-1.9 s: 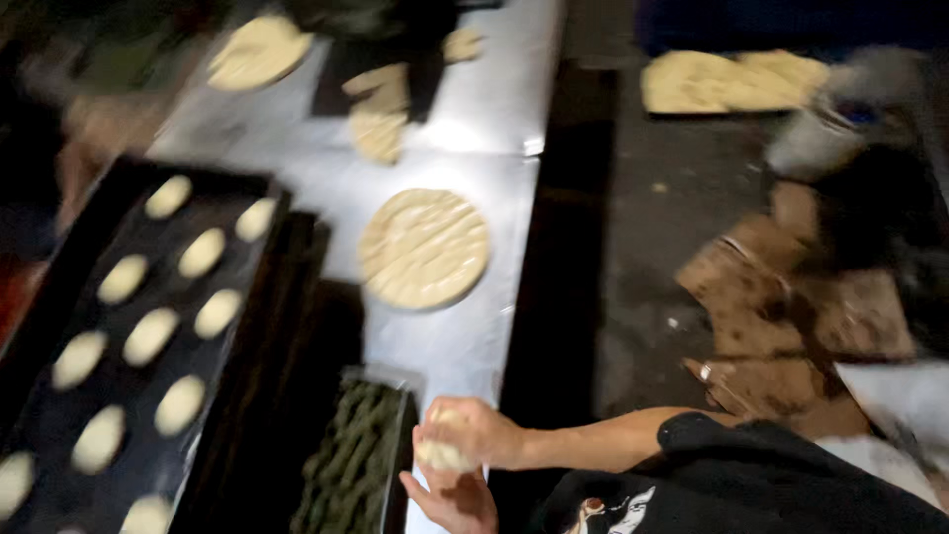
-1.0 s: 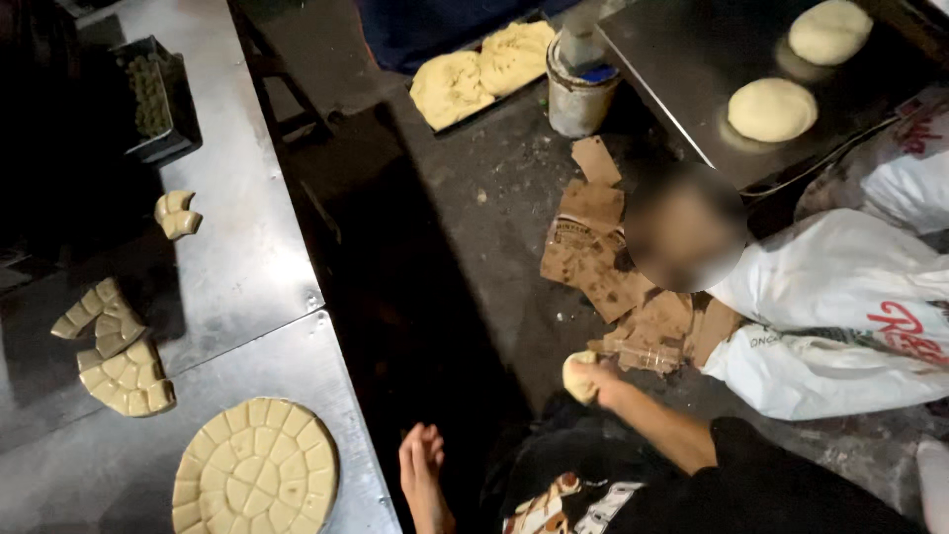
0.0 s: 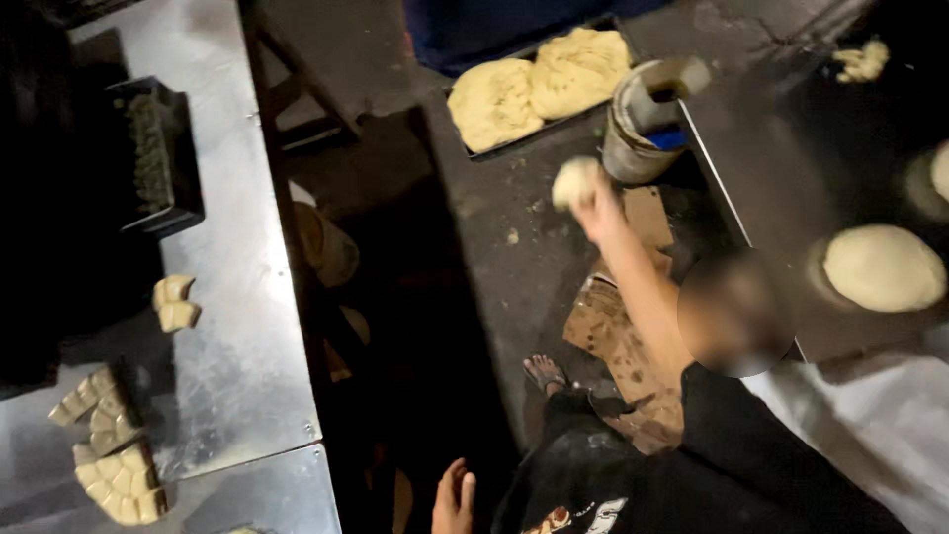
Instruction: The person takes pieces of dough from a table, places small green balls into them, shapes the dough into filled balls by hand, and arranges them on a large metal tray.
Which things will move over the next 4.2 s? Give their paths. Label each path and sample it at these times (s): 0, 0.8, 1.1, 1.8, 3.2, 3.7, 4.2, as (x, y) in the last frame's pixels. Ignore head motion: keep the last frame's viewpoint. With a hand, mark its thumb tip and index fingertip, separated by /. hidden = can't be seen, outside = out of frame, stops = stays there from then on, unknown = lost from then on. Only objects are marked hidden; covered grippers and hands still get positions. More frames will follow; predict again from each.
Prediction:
large round lump of dough: (575, 182) (569, 53) (569, 53) hidden hidden hidden hidden
small piece of dough: hidden hidden hidden hidden (490, 354) (507, 302) outside
left hand: (469, 470)/(459, 456) (511, 489)/(495, 478) (520, 506)/(499, 495) (638, 481)/(617, 480) outside/(520, 524) (528, 512)/(514, 494) outside
right hand: (594, 163)/(585, 162) (554, 386)/(551, 378) (544, 355)/(543, 352) (577, 440)/(583, 436) (489, 348)/(495, 338) (504, 303)/(495, 286) outside

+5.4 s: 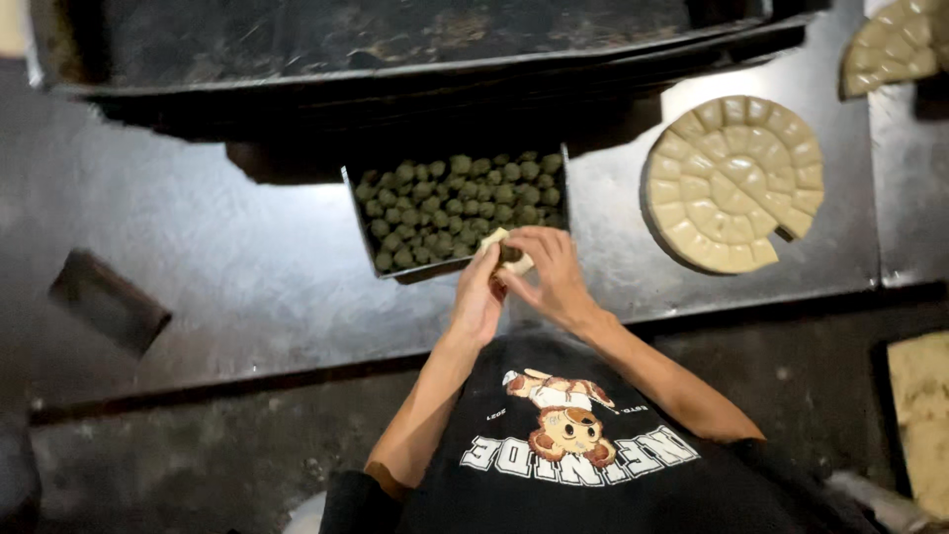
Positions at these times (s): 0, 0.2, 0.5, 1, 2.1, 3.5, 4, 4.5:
small piece of dough: (507, 252) (533, 258) (585, 262) (582, 241) (570, 320) hidden hidden (547, 274)
left hand: (490, 249)/(503, 237) (525, 249)/(536, 232) (588, 277)/(592, 247) (574, 215)/(592, 207) (575, 303)/(578, 307) (429, 190)/(422, 179) (458, 186)/(468, 182) (450, 206)/(461, 198)
right hand: (504, 273)/(512, 240) (537, 284)/(545, 251) (591, 272)/(608, 230) (608, 272)/(613, 248) (572, 305)/(576, 300) (536, 191)/(551, 161) (529, 201)/(545, 178) (546, 290)/(544, 253)

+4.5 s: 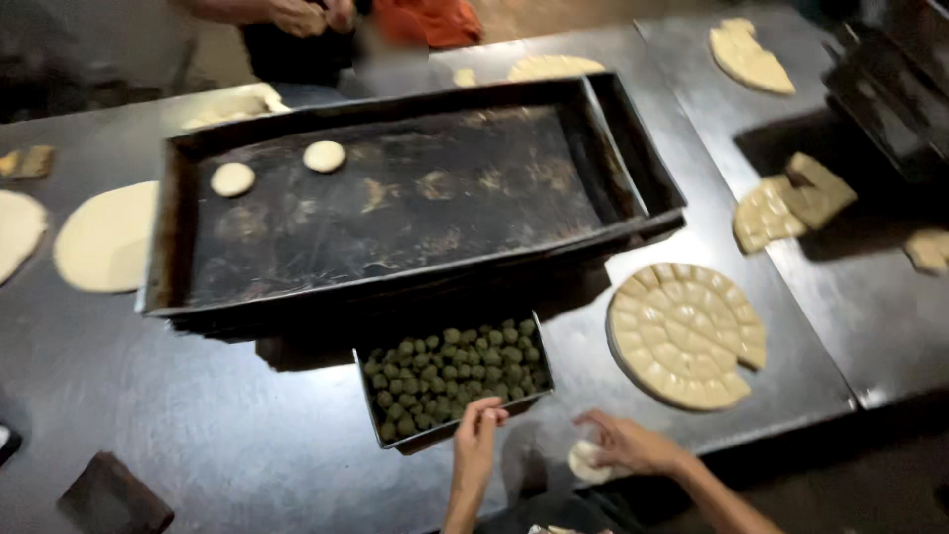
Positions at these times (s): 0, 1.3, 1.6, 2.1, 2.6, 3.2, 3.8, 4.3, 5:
small piece of dough: (589, 461) (604, 211) stops
small piece of dough: hidden (738, 371) (741, 391) (623, 381) (405, 522) (522, 378) (532, 373) (551, 390) (597, 393)
left hand: (490, 412)/(498, 403) (641, 388)/(642, 383) (692, 393)/(692, 389) (660, 377)/(660, 390) (423, 508)/(415, 499) (505, 368)/(514, 357) (533, 359)/(529, 337) (538, 354)/(557, 342) (581, 371)/(609, 366)
right hand: (593, 476)/(580, 440) (757, 357)/(774, 364) (761, 375)/(774, 365) (669, 378)/(663, 353) (563, 345)/(560, 332) (529, 365)/(528, 343) (532, 354)/(527, 332) (562, 378)/(567, 362) (604, 393)/(608, 385)

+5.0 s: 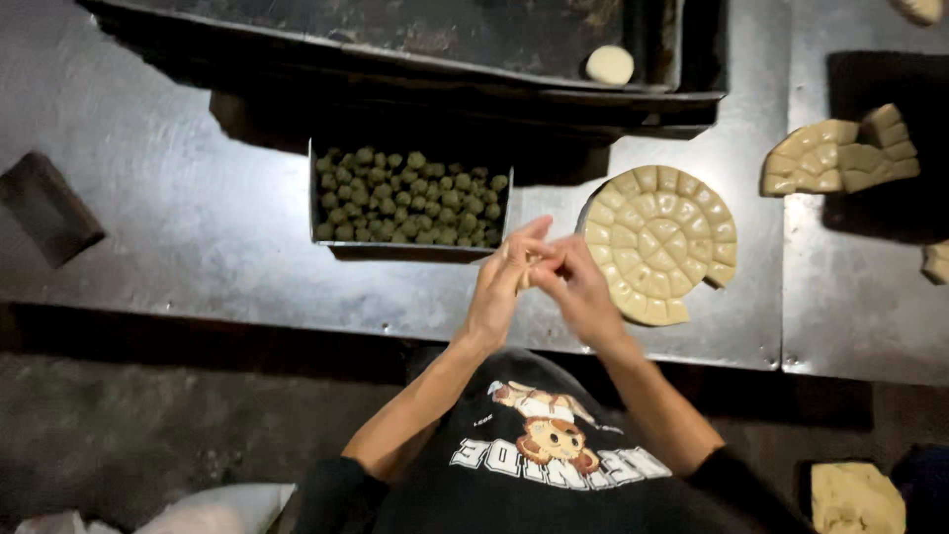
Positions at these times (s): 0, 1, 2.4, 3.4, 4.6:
small piece of dough: (529, 273) (552, 307) (525, 1) stops
left hand: (514, 245)/(548, 251) (568, 306)/(576, 257) (444, 220)/(451, 212) (444, 248)/(453, 241) (453, 256)/(465, 249)
right hand: (530, 277)/(539, 271) (550, 289)/(534, 266) (579, 263)/(587, 250) (506, 313)/(502, 301) (508, 234)/(506, 227)

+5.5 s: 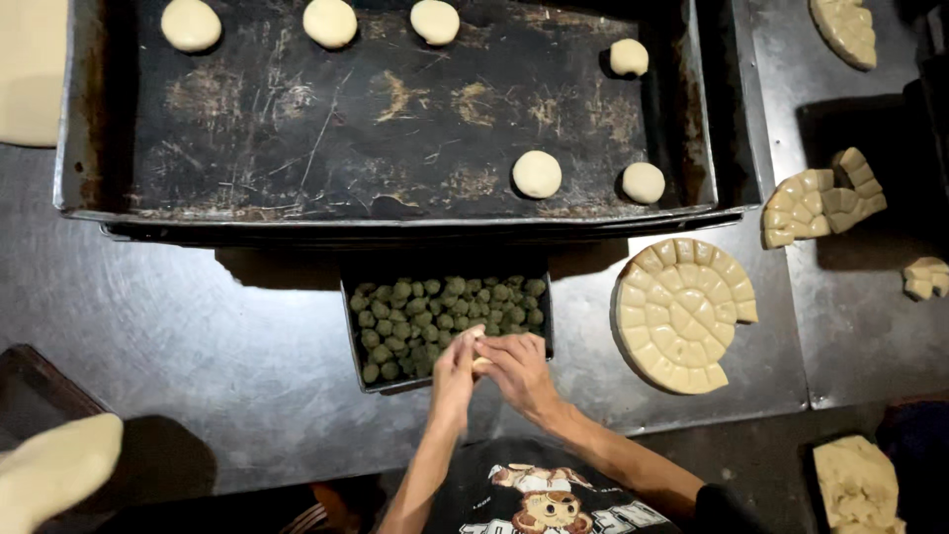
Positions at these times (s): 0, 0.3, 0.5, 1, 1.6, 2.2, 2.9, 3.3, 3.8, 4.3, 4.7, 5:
small piece of dough: (477, 350) (503, 356) (524, 353) (558, 372) (573, 383) (525, 402) (564, 396) (559, 398) (551, 399) (571, 374) (649, 64) (591, 74)
left hand: (465, 338)/(480, 329) (518, 379)/(507, 329) (539, 373)/(494, 311) (551, 343)/(577, 341) (623, 423)/(598, 375) (524, 392)/(534, 398) (502, 370)/(498, 330) (373, 355)/(377, 335) (426, 333)/(432, 320) (422, 343)/(434, 329) (412, 338)/(424, 323) (406, 336)/(417, 325)
right hand: (480, 370)/(478, 344) (507, 356)/(502, 325) (543, 363)/(541, 344) (585, 416)/(590, 390) (586, 382)/(591, 375) (532, 399)/(533, 394) (565, 385)/(563, 373) (547, 351)/(563, 324) (550, 343)/(560, 317) (580, 376)/(575, 345) (639, 113)/(668, 83) (488, 373)/(483, 355)

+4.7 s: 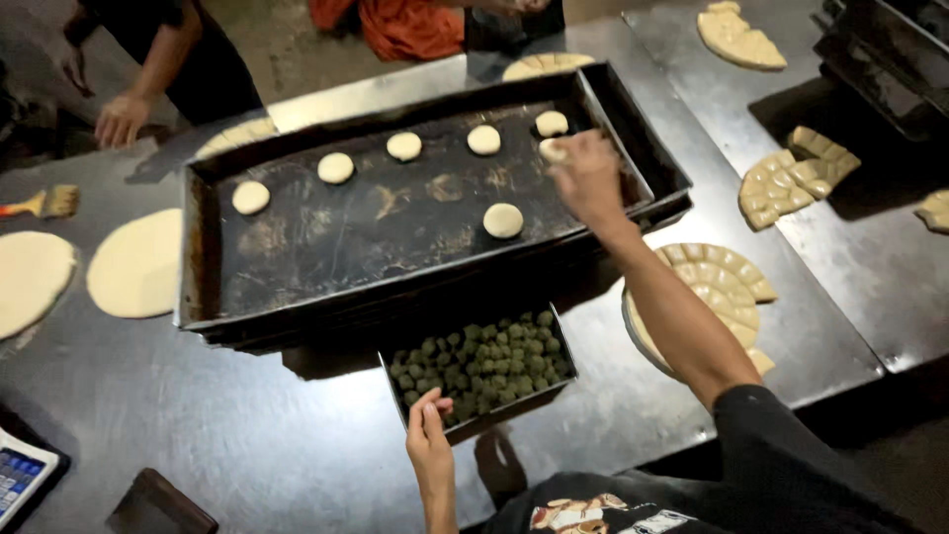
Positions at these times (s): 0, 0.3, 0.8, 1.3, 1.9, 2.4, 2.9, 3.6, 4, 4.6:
small piece of dough: (553, 150) (515, 168) stops
small piece of dough: (758, 291) (758, 291) (735, 293) (740, 344) (433, 447) (471, 407) (465, 401) (568, 360) (556, 392) (491, 418)
left hand: (428, 406)/(437, 394) (426, 410)/(436, 400) (531, 392)/(537, 384) (629, 390)/(623, 378) (427, 441)/(436, 433) (456, 395)/(476, 386) (454, 383)/(471, 369) (558, 373)/(526, 335) (528, 370)/(547, 359) (473, 409)/(480, 391)
right hand: (547, 183)/(556, 158) (497, 422)/(490, 406) (734, 294)/(735, 289) (723, 336)/(726, 335) (511, 361)/(504, 342) (468, 407)/(462, 381) (478, 410)/(465, 385) (569, 370)/(568, 343) (564, 413)/(559, 391) (498, 411)/(493, 400)

